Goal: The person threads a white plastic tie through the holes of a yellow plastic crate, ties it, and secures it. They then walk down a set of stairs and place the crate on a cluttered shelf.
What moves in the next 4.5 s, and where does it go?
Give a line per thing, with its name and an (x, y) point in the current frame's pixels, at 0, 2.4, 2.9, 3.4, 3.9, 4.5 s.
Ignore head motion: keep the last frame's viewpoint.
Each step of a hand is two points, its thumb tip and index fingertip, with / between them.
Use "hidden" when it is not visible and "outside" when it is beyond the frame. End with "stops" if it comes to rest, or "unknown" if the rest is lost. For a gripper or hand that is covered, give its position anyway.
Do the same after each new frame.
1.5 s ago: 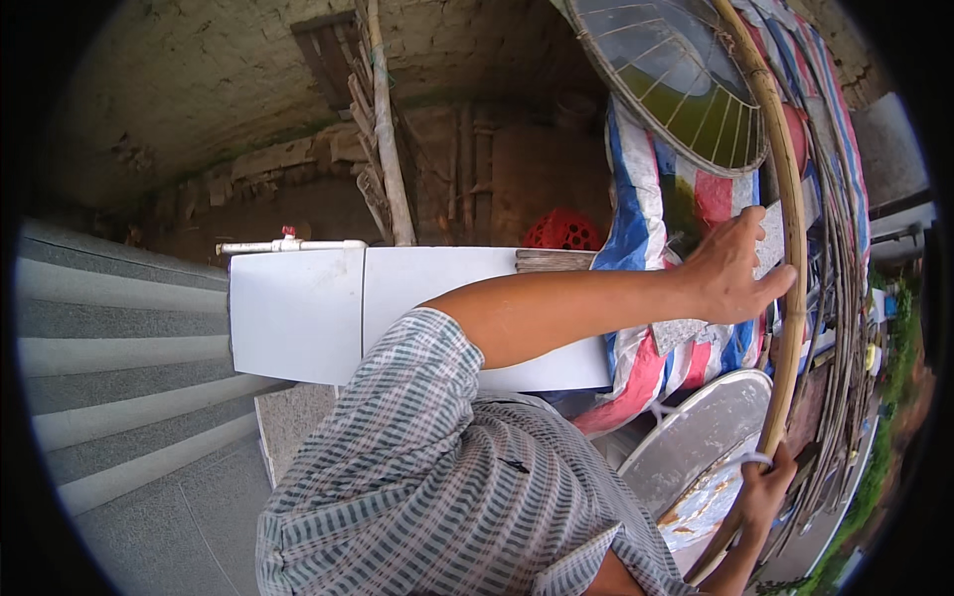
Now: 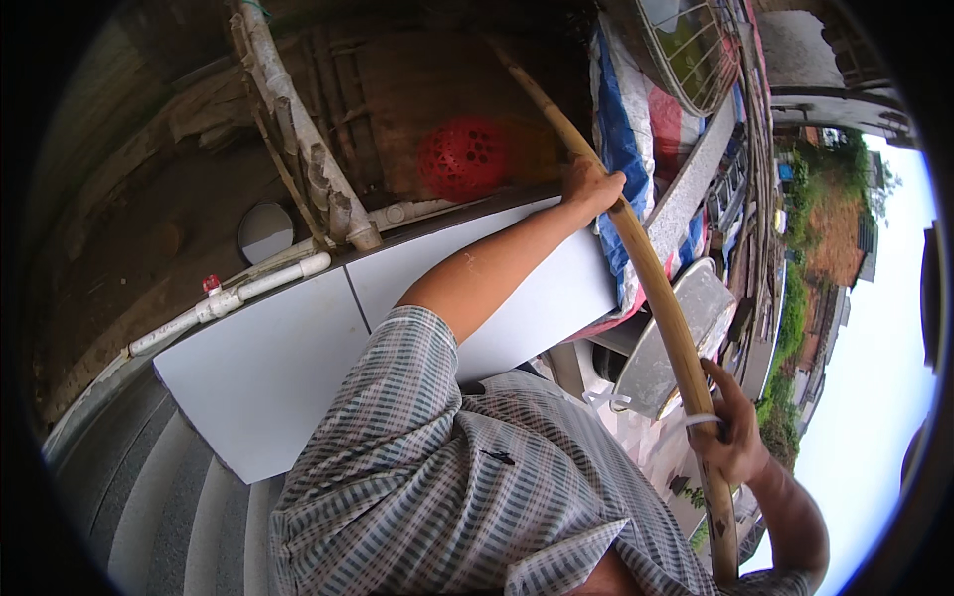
long bamboo pole: (634, 238) (690, 188) (676, 184) (659, 157) (635, 171) (619, 173)
white plastic tie: (701, 420) (792, 456) (761, 467) (831, 526) (809, 466) (728, 477)
left hand: (617, 176)/(595, 176) (668, 154)/(664, 162) (665, 156)/(662, 164) (705, 170)/(678, 168) (709, 235)/(678, 207) (703, 342)/(691, 281)

